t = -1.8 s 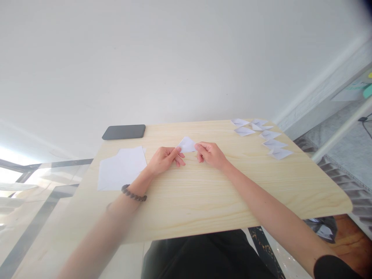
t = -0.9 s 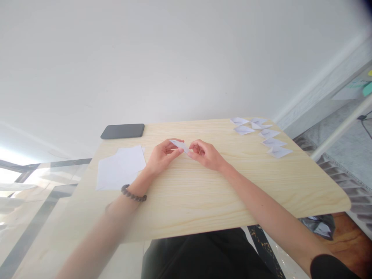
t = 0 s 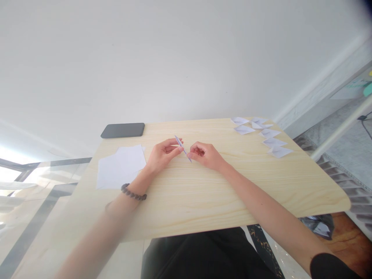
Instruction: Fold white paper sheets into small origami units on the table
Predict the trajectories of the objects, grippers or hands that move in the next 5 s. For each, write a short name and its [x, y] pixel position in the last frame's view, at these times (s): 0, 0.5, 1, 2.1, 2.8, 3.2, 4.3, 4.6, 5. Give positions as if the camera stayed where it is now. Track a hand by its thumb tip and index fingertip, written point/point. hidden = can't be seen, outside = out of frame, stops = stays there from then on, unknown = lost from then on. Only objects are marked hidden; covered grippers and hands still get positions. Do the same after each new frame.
folded white paper: [184, 149] [188, 148] [184, 151] [183, 157] [184, 158] [184, 160] [185, 149] stops
left hand: [183, 149]/[184, 144] [186, 152]/[185, 143] [178, 141]/[187, 147] [182, 146]/[183, 148] [184, 147]/[183, 150] [187, 150]/[185, 152] [183, 149]/[185, 149] [185, 149]/[186, 149] [187, 155]/[184, 156]
right hand: [189, 156]/[193, 157] [193, 150]/[193, 148] [190, 152]/[192, 155] [195, 156]/[195, 156] [190, 152]/[195, 160] [189, 154]/[196, 160] [192, 147]/[192, 157] [191, 147]/[192, 157] [190, 149]/[190, 152]

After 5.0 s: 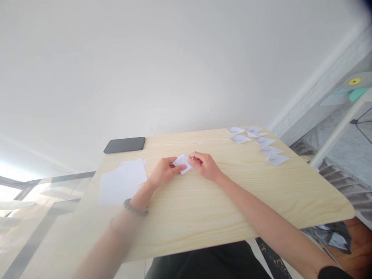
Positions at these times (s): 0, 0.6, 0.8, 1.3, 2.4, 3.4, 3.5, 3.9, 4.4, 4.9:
left hand: [186, 167]/[184, 167] [191, 171]/[188, 175] [191, 171]/[188, 175] [183, 159]/[186, 166] [188, 170]/[187, 160] [188, 172]/[182, 171] [188, 171]/[182, 167] [188, 171]/[188, 160] [186, 169]/[182, 165] [186, 175]/[187, 166]
right hand: [189, 161]/[189, 164] [191, 155]/[189, 160] [191, 155]/[190, 160] [190, 156]/[189, 161] [192, 163]/[193, 161] [195, 166]/[196, 168] [195, 166]/[196, 168] [196, 165]/[196, 166] [195, 165]/[194, 168] [194, 166]/[194, 163]

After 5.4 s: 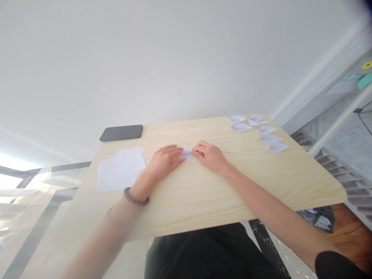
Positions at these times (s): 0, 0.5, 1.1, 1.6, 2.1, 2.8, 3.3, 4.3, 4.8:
left hand: [183, 159]/[185, 153] [181, 153]/[182, 152] [180, 152]/[180, 151] [182, 152]/[183, 151] [185, 151]/[183, 148] [186, 153]/[187, 153] [185, 152]/[188, 154] [185, 153]/[187, 154] [188, 155]/[189, 158]

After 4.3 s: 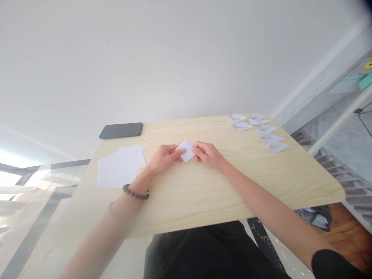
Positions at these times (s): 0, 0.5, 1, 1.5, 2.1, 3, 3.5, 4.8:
folded white paper: [185, 151] [187, 153] [188, 155] [188, 159] [187, 152] [186, 159] [184, 147] [185, 150]
right hand: [193, 149]/[197, 157] [191, 154]/[193, 160] [192, 155]/[194, 159] [192, 156]/[199, 166] [193, 150]/[198, 162] [192, 154]/[202, 162] [191, 152]/[195, 160] [191, 151]/[189, 152]

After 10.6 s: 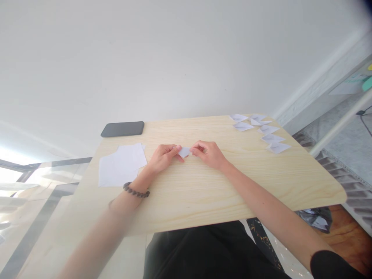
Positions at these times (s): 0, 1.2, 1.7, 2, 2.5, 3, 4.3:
left hand: [182, 147]/[185, 159] [184, 145]/[184, 147] [185, 147]/[188, 146] [185, 149]/[185, 145] [185, 152]/[182, 149] [184, 152]/[187, 152] [185, 149]/[185, 150]
right hand: [192, 150]/[192, 154] [192, 150]/[192, 151] [191, 151]/[191, 152] [193, 149]/[191, 145] [190, 152]/[191, 154] stops

